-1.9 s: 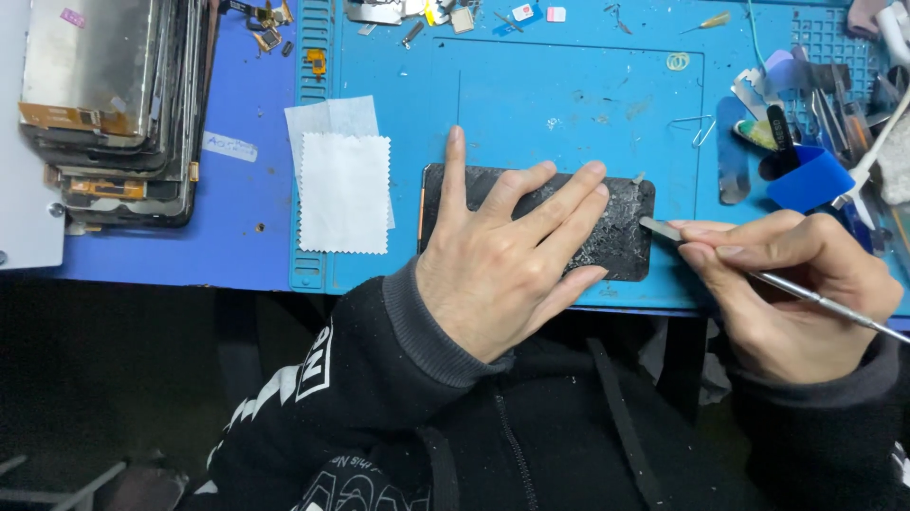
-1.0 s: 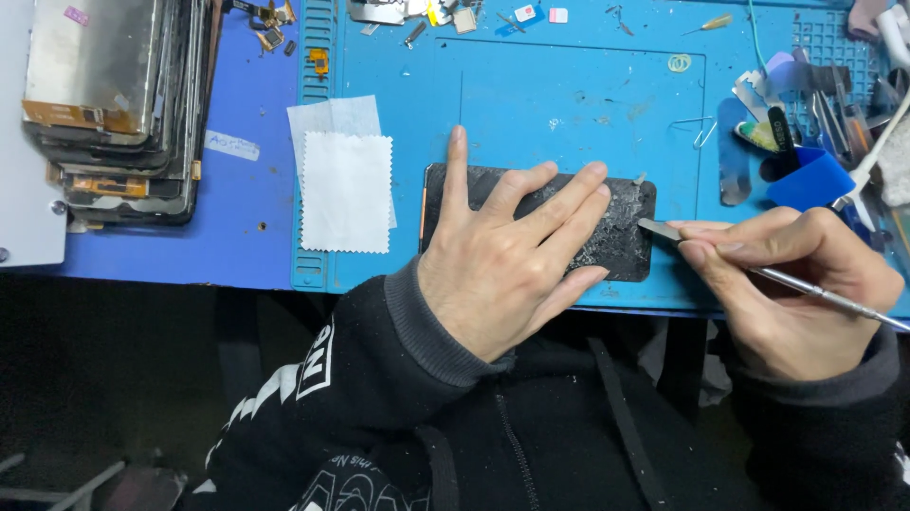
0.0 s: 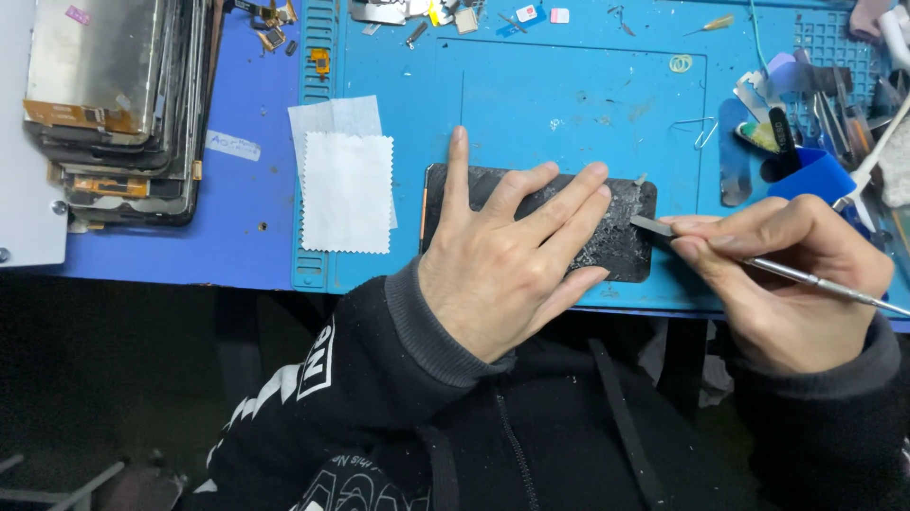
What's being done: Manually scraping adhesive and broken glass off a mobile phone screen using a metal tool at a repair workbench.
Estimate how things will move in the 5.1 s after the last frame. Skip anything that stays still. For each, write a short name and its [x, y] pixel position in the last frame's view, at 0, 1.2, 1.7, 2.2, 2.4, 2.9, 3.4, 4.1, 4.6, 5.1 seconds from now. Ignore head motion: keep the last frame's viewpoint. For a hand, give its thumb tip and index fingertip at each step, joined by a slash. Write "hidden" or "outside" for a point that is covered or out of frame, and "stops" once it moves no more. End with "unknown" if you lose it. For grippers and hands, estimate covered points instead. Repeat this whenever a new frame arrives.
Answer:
metal scraping tool: [785, 271] [799, 218] [797, 218] [797, 227] [796, 235] [796, 244] [786, 256] [789, 273] [789, 283] [773, 282]
right hand: [695, 240]/[740, 252] [710, 208]/[764, 220] [705, 214]/[752, 221] [706, 215]/[754, 226] [704, 218]/[753, 229] [699, 225]/[745, 248] [684, 230]/[714, 238] [680, 227]/[713, 237] [682, 230]/[727, 246] [671, 229]/[718, 245]

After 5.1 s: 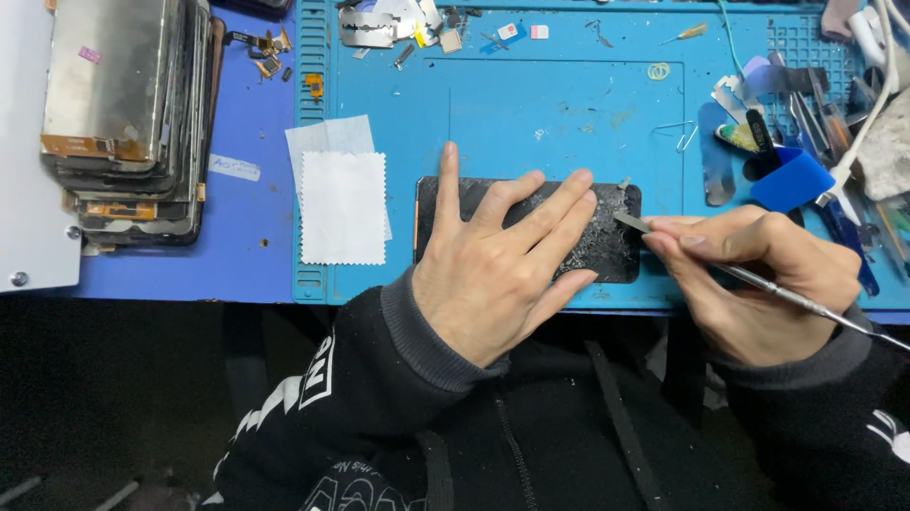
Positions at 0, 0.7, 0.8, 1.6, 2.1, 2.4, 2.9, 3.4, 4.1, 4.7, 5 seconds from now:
metal scraping tool: [762, 284] [763, 289] [767, 294] [758, 301] [765, 298] [760, 299] [762, 296] [766, 296] [789, 280] [763, 293] [763, 294]
right hand: [661, 234]/[706, 249] [657, 238]/[696, 249] [660, 240]/[696, 249] [653, 244]/[692, 253] [657, 243]/[697, 253] [656, 241]/[695, 254] [657, 238]/[696, 251] [655, 246]/[694, 257] [669, 242]/[701, 253] [658, 241]/[689, 250] [658, 240]/[687, 249]

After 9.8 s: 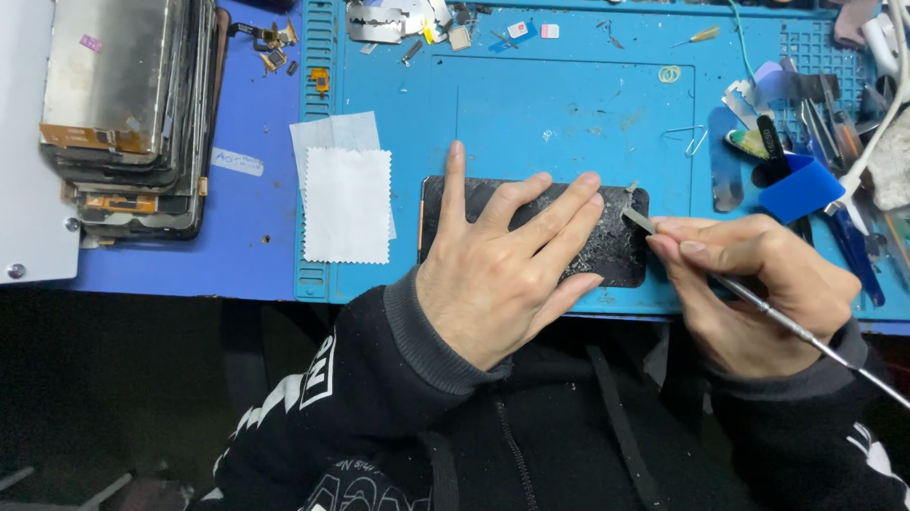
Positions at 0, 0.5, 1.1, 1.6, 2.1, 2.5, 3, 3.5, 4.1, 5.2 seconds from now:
metal scraping tool: [764, 307] [761, 310] [763, 311] [767, 314] [764, 311] [784, 301] [772, 299] [786, 296] [788, 287] [784, 285]
right hand: [658, 244]/[700, 258] [659, 243]/[700, 257] [655, 247]/[693, 257] [661, 248]/[701, 259] [659, 250]/[696, 259] [670, 245]/[712, 260] [668, 244]/[707, 254] [674, 245]/[718, 260] [681, 241]/[723, 259] [681, 236]/[722, 257]

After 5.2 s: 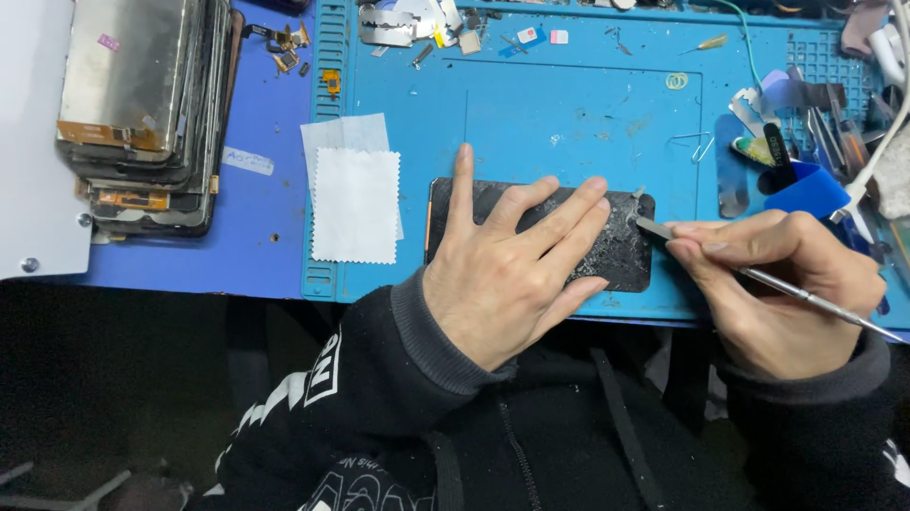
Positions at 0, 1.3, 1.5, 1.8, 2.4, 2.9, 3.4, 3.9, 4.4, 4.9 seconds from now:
metal scraping tool: [785, 287] [787, 278] [788, 275] [790, 264] [795, 245] [796, 248] [786, 254] [789, 252] [800, 257] [792, 252]
right hand: [683, 237]/[724, 258] [688, 238]/[727, 252] [692, 238]/[736, 256] [699, 237]/[739, 246] [702, 224]/[749, 238] [702, 225]/[746, 242] [701, 235]/[742, 245] [701, 226]/[745, 240] [699, 231]/[746, 250] [703, 228]/[745, 242]

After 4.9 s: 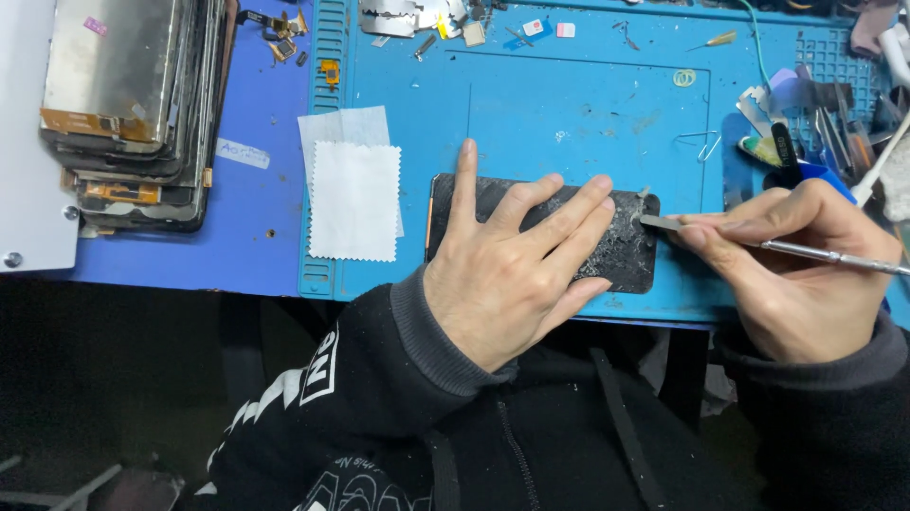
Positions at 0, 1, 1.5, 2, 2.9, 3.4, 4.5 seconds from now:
metal scraping tool: [798, 250] [797, 257] [792, 252] [803, 257] [825, 261] [831, 259] [835, 252]

